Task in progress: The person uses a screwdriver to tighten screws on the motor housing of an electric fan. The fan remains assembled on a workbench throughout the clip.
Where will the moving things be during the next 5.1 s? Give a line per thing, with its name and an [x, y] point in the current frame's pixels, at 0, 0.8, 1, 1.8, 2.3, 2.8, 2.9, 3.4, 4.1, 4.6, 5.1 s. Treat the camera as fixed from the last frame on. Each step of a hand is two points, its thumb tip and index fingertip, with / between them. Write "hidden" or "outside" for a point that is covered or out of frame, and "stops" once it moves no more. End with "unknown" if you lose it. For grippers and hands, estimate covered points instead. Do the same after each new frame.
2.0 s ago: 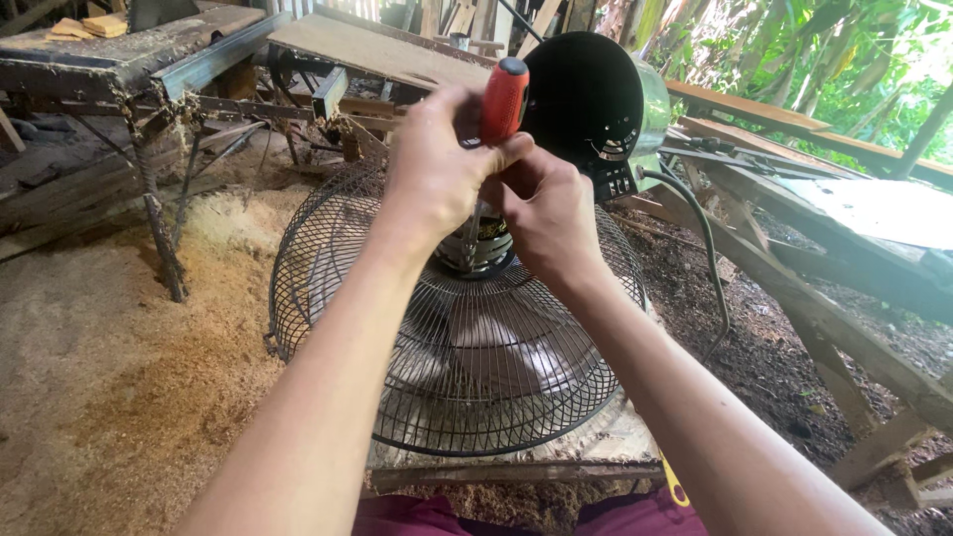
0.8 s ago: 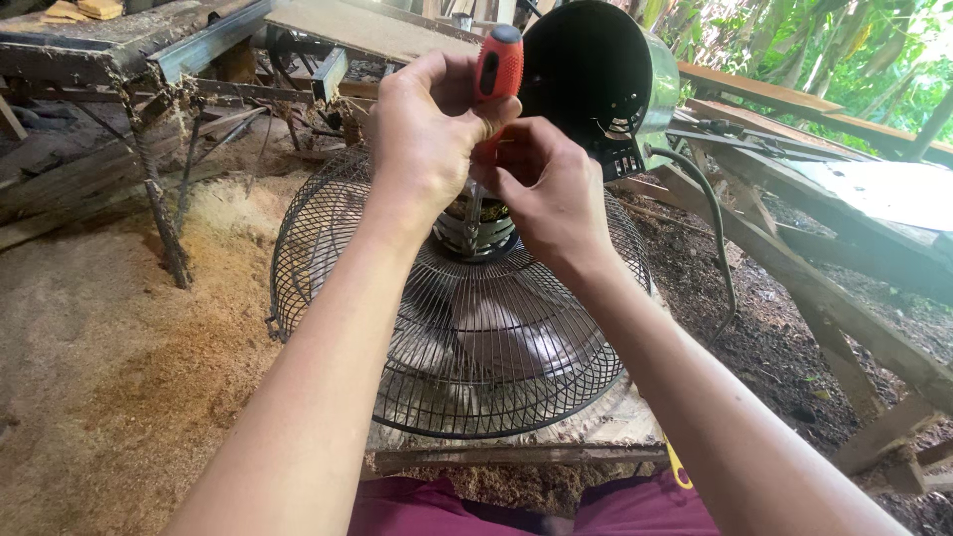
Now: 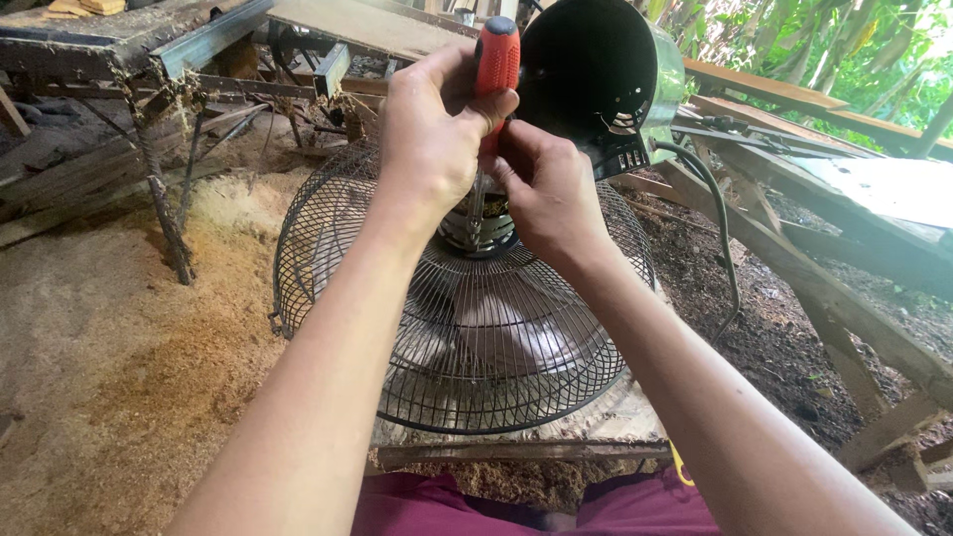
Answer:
red-handled screwdriver: [496, 77] [506, 80] [507, 77] [512, 92] [508, 87] [511, 86] [509, 78] [511, 90] [502, 78] [505, 82] [500, 72]
left hand: [515, 96]/[502, 65] [516, 101]/[501, 65] [516, 83]/[512, 59] [514, 83]/[513, 54] [499, 98]/[500, 67] [513, 98]/[500, 68] [516, 91]/[507, 67] [511, 71]/[503, 35] [511, 94]/[498, 65] [511, 97]/[501, 64] [527, 76]/[523, 46]

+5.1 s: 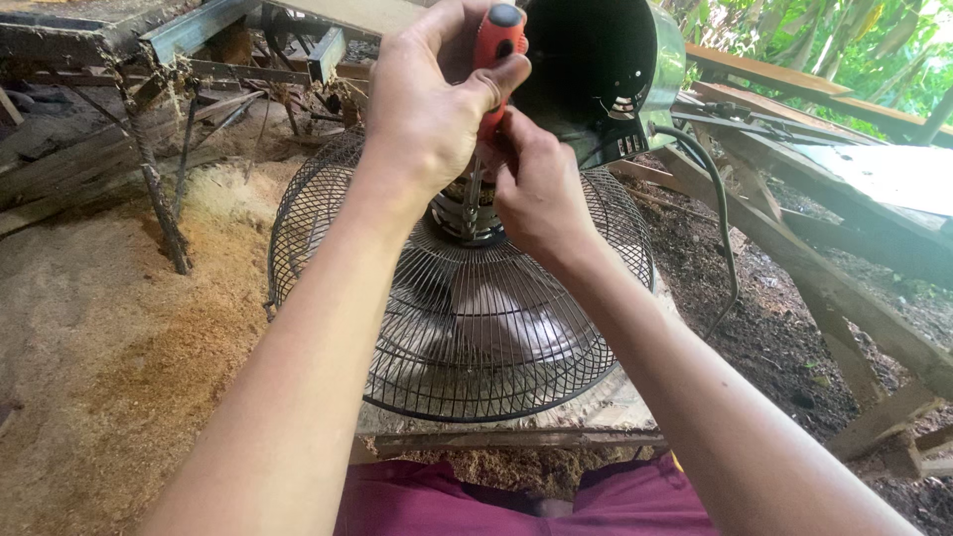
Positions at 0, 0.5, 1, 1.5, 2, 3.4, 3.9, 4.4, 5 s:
red-handled screwdriver: [496, 57] [498, 65] [512, 62] [487, 61] [501, 60] [485, 43] [469, 39] [497, 65] [492, 67]
left hand: [523, 60]/[519, 28] [503, 84]/[504, 46] [522, 81]/[510, 51] [500, 75]/[496, 36] [502, 67]/[508, 41] [501, 58]/[488, 30] [505, 52]/[476, 28] [489, 62]/[493, 22] [481, 128]/[482, 101]
right hand: [488, 146]/[479, 132] [482, 141]/[482, 130] [485, 141]/[487, 131] [475, 140]/[470, 133] [485, 145]/[472, 128] [462, 141]/[463, 118] [462, 137]/[468, 123] [479, 140]/[472, 127] [490, 144]/[479, 126]

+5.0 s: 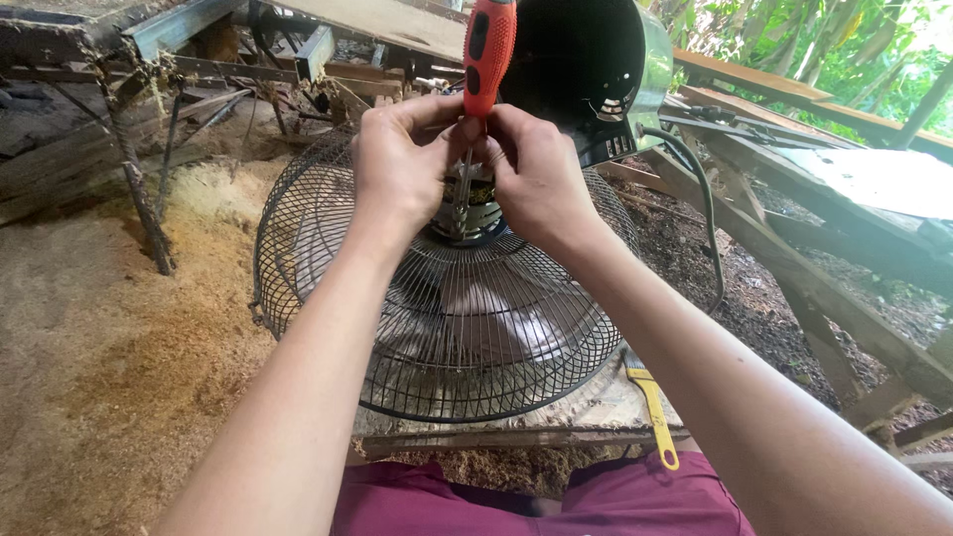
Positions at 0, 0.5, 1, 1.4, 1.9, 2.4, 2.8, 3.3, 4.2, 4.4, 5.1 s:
red-handled screwdriver: [485, 63] [493, 70] [470, 80] [493, 85] [508, 82] [509, 83] [482, 71] [475, 71] [468, 71] [458, 71] [506, 80]
left hand: [474, 124]/[475, 97] [490, 133]/[471, 119] [470, 145]/[474, 125] [469, 150]/[472, 138] [477, 149]/[489, 121] [478, 150]/[482, 136] [478, 144]/[470, 139] [469, 162]/[480, 143] [477, 158]/[469, 151] [473, 158]/[470, 149] [474, 159]/[481, 137]
right hand: [483, 140]/[472, 122] [481, 150]/[481, 142] [481, 160]/[468, 144] [479, 170]/[481, 161] [485, 181]/[471, 166] [480, 186]/[470, 172] [476, 192]/[472, 178] [474, 190]/[469, 181] [476, 193]/[468, 175] [470, 193]/[468, 180] [478, 197]/[470, 183]

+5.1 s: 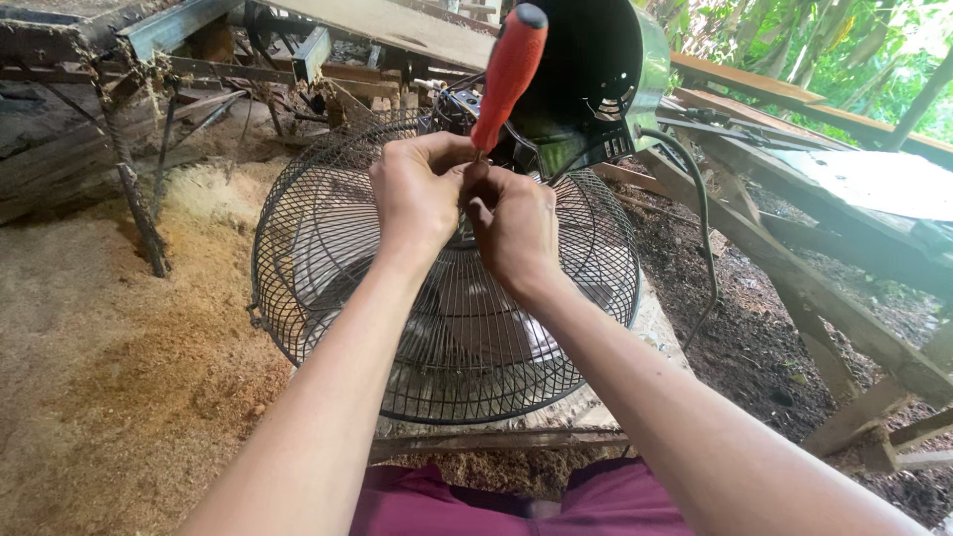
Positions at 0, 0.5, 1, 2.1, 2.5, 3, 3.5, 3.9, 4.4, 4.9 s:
red-handled screwdriver: [503, 86] [491, 81] [493, 87] [486, 86] [479, 83] [482, 85] [488, 89] [457, 86] [474, 87] [463, 85]
left hand: [472, 164]/[479, 142] [479, 162]/[467, 157] [480, 163]/[470, 158] [472, 162]/[473, 151] [479, 155]/[482, 144] [477, 161]/[473, 155] [480, 160]/[467, 157] [471, 155]/[479, 140] [476, 161]/[468, 154] [473, 156]/[460, 155]

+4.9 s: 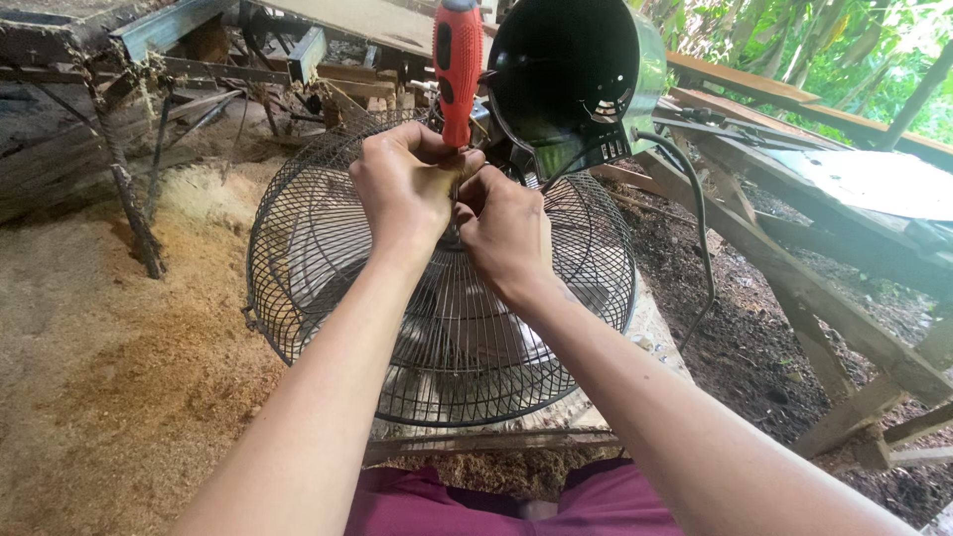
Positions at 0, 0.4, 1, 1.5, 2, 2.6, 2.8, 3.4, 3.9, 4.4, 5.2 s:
red-handled screwdriver: [457, 80] [437, 75] [433, 79] [440, 79] [440, 81] [460, 77] [460, 77] [462, 82] [469, 82] [447, 67] [466, 72]
left hand: [467, 152]/[455, 152] [460, 150]/[449, 147] [445, 154]/[452, 150] [463, 151]/[457, 151] [464, 160]/[451, 158] [478, 159]/[454, 161] [478, 161]/[452, 164] [479, 168]/[451, 171] [478, 167]/[451, 171] [474, 161]/[445, 164] [475, 150]/[467, 147]
right hand: [461, 204]/[467, 198] [458, 205]/[468, 200] [459, 208]/[468, 205] [459, 210]/[466, 202] [461, 206]/[465, 191] [463, 209]/[467, 216] stops

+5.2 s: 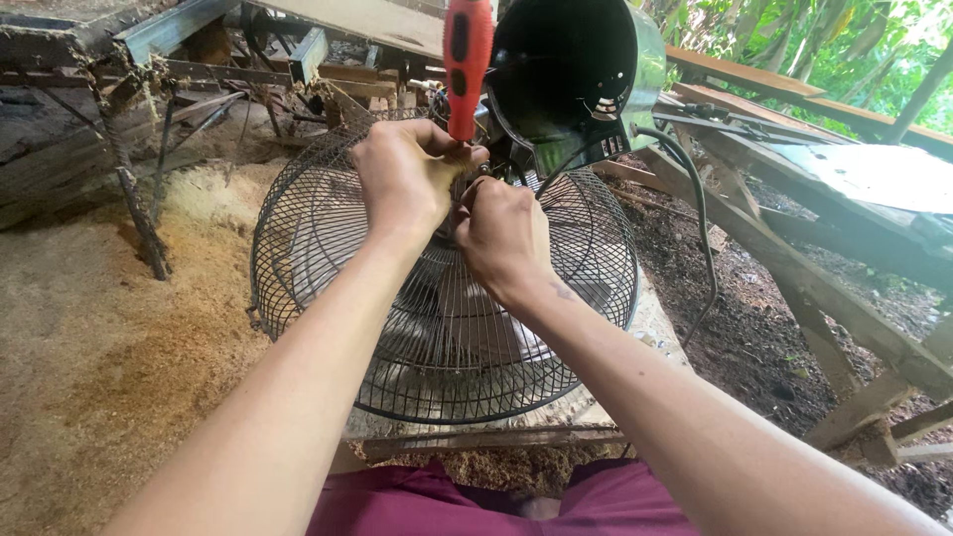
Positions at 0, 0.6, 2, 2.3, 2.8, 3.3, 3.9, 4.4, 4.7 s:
red-handled screwdriver: [465, 71] [446, 65] [462, 77] [427, 70] [397, 92] [383, 150] [409, 236] [424, 249] [425, 250]
small metal screw: hidden hidden hidden hidden hidden [508, 238] [606, 257] [618, 268] hidden
left hand: [475, 150]/[467, 147] [468, 139]/[462, 138] [476, 152]/[457, 152] [458, 140]/[441, 137] [414, 160]/[418, 165] [413, 193]/[420, 190] [416, 214]/[431, 216] [413, 234]/[439, 213] [412, 232]/[438, 214]
right hand: [470, 210]/[471, 214] [463, 211]/[471, 214] [457, 209]/[467, 232] [456, 210]/[468, 220] [462, 195]/[476, 203] [520, 232]/[522, 234] [603, 262]/[605, 247] [618, 259]/[621, 255] [649, 279]/[653, 281]

